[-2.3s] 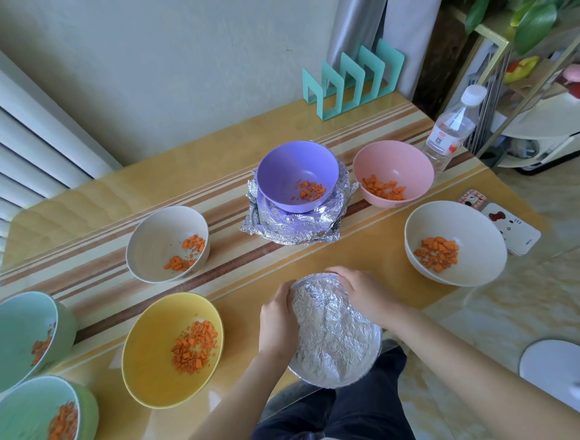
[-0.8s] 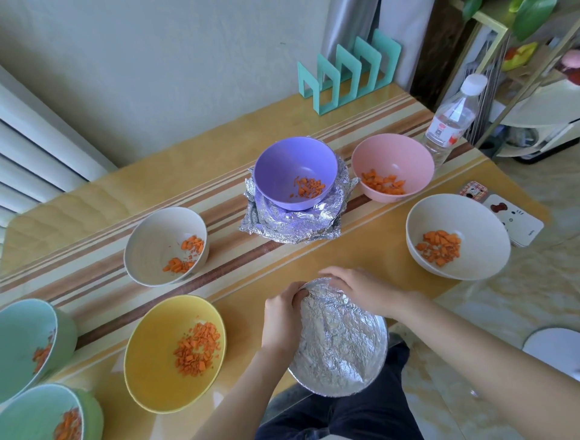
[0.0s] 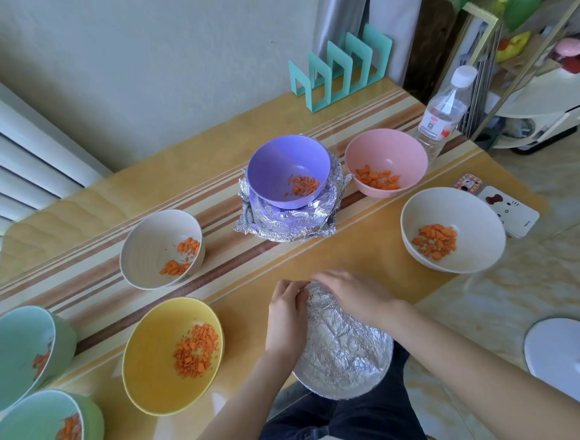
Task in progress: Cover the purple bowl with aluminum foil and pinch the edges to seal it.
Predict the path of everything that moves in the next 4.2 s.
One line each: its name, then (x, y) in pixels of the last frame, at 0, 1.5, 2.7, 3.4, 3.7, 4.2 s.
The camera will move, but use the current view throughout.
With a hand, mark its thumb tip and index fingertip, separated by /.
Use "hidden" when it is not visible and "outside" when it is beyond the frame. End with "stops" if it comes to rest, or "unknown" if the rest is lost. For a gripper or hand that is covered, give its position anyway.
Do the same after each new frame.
foil-covered bowl: (341, 341) (347, 339) (346, 345) (347, 345) (345, 336) (347, 331)
left hand: (302, 291)/(310, 281) (299, 300)/(305, 275) (308, 292)/(313, 291) (302, 296)/(307, 285) (293, 298)/(307, 282) (311, 282)/(318, 280)
right hand: (336, 283)/(306, 272) (353, 284)/(345, 272) (341, 286)/(318, 282) (333, 282)/(323, 277) (338, 276)/(329, 268) (347, 272)/(337, 270)

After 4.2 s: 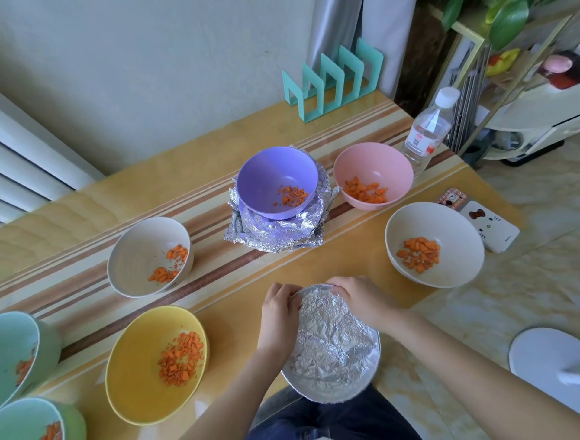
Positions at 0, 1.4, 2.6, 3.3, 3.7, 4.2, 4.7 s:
foil-covered bowl: (330, 343) (342, 324) (348, 326) (345, 319) (338, 313) stops
left hand: (296, 293)/(303, 292) (323, 274)/(321, 267) (320, 277)/(325, 278) (306, 280)/(315, 278) (291, 281)/(301, 281) (301, 275)/(310, 268) (302, 272)/(313, 266)
right hand: (331, 284)/(323, 281) (335, 274)/(325, 266) (332, 270)/(319, 270) (334, 246)/(330, 267) (330, 263)/(326, 269) (332, 262)/(334, 269) (343, 261)/(314, 257)

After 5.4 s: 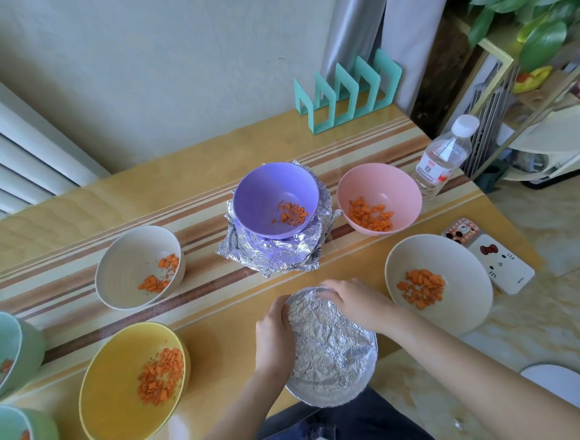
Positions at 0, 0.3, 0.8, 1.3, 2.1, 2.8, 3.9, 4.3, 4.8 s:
foil-covered bowl: (328, 347) (323, 342) (319, 349) (315, 351) (315, 352) (318, 355) (319, 348) (309, 349) (298, 347)
left hand: (280, 307)/(294, 296) (275, 309)/(280, 299) (282, 297)/(285, 297) (303, 293)/(307, 290) (301, 294)/(308, 290) (288, 308)/(302, 299) (283, 303)/(296, 292) (279, 308)/(290, 289) (261, 315)/(274, 296)
right hand: (323, 290)/(321, 289) (329, 286)/(341, 300) (356, 269)/(350, 269) (321, 299)/(324, 270) (311, 287)/(315, 293) (329, 298)/(303, 287) (328, 294)/(297, 284) (298, 299)/(283, 288) (288, 300)/(275, 286)

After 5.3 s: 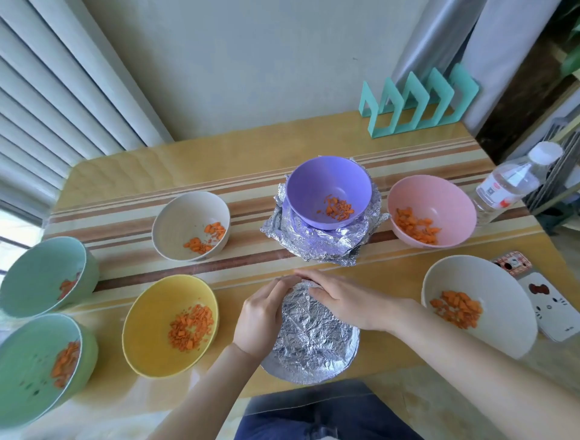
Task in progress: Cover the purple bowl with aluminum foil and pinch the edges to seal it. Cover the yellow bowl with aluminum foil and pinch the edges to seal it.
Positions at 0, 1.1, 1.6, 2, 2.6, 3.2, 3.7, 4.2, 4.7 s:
foil-covered bowl: (310, 331) (189, 229) (167, 169) (202, 149) (209, 160) stops
purple bowl with diced carrots: (329, 192) (329, 192) (329, 192) (329, 192) (329, 192) (332, 196) (354, 161) (352, 161) (328, 195)
aluminum foil sheet: (322, 236) (322, 236) (322, 236) (322, 236) (322, 236) (322, 236) (323, 217) (249, 151) (224, 162)
left hand: (278, 294)/(299, 275) (135, 210)/(152, 200) (112, 170)/(124, 164) (159, 206)/(166, 197) (162, 202)/(170, 185) (286, 211)/(288, 204) (288, 196)/(287, 198) (206, 158)/(206, 155) (176, 173)/(172, 171)
right hand: (304, 287)/(291, 268) (209, 187)/(210, 168) (211, 160)/(212, 169) (238, 149)/(236, 156) (246, 152)/(254, 141) (367, 192)/(374, 189) (381, 177)/(376, 180) (379, 180)/(373, 181) (356, 204)/(371, 196)

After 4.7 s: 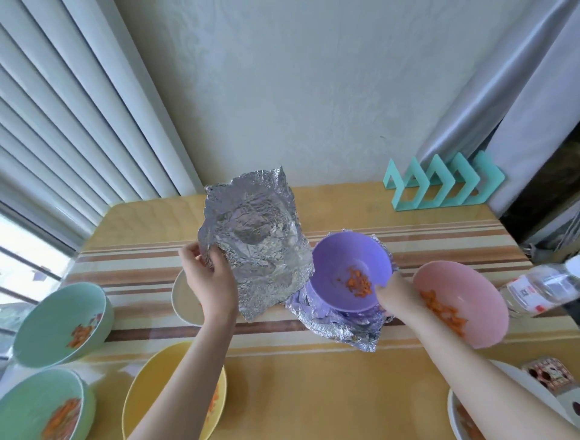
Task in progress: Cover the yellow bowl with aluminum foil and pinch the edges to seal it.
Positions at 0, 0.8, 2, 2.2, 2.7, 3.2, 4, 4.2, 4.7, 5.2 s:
yellow bowl with diced carrots: (172, 397) (172, 397) outside outside outside outside outside outside hidden hidden
aluminum foil sheet: (256, 240) (268, 298) (360, 321) (334, 342) (303, 361) (295, 381) (298, 391) (290, 384) (293, 390) (294, 394)
left hand: (209, 247)/(206, 246) (197, 310)/(199, 308) (271, 419)/(287, 432) (250, 380)/(271, 395) (233, 417)/(228, 422) (219, 413)/(212, 429) (257, 363)/(245, 353) (249, 355)/(242, 351) (251, 350)/(244, 351) (248, 349)/(243, 338)
right hand: (379, 286)/(394, 278) (295, 294)/(320, 303) (388, 388)/(393, 407) (361, 406)/(369, 439) (308, 430)/(350, 412) (325, 432)/outside (306, 374)/(339, 363) (321, 355)/(326, 369) (327, 367)/(326, 386) (322, 367)/(334, 398)

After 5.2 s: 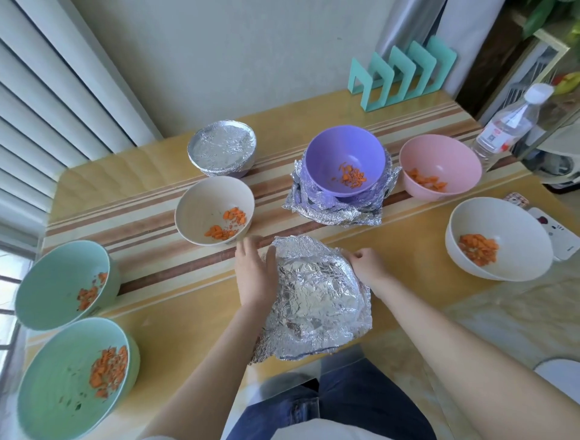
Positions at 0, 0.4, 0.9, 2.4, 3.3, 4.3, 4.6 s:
left hand: (272, 247)/(264, 241) (303, 260)/(310, 240) (291, 292)/(260, 274) (267, 273)/(266, 295) (294, 254)/(300, 240) (284, 281)/(273, 260) (279, 280)/(274, 262)
right hand: (340, 249)/(358, 264) (309, 256)/(310, 231) (341, 257)/(339, 266) (352, 254)/(351, 265) (330, 242)/(310, 232) (314, 338)/(301, 286) (315, 342)/(298, 294)

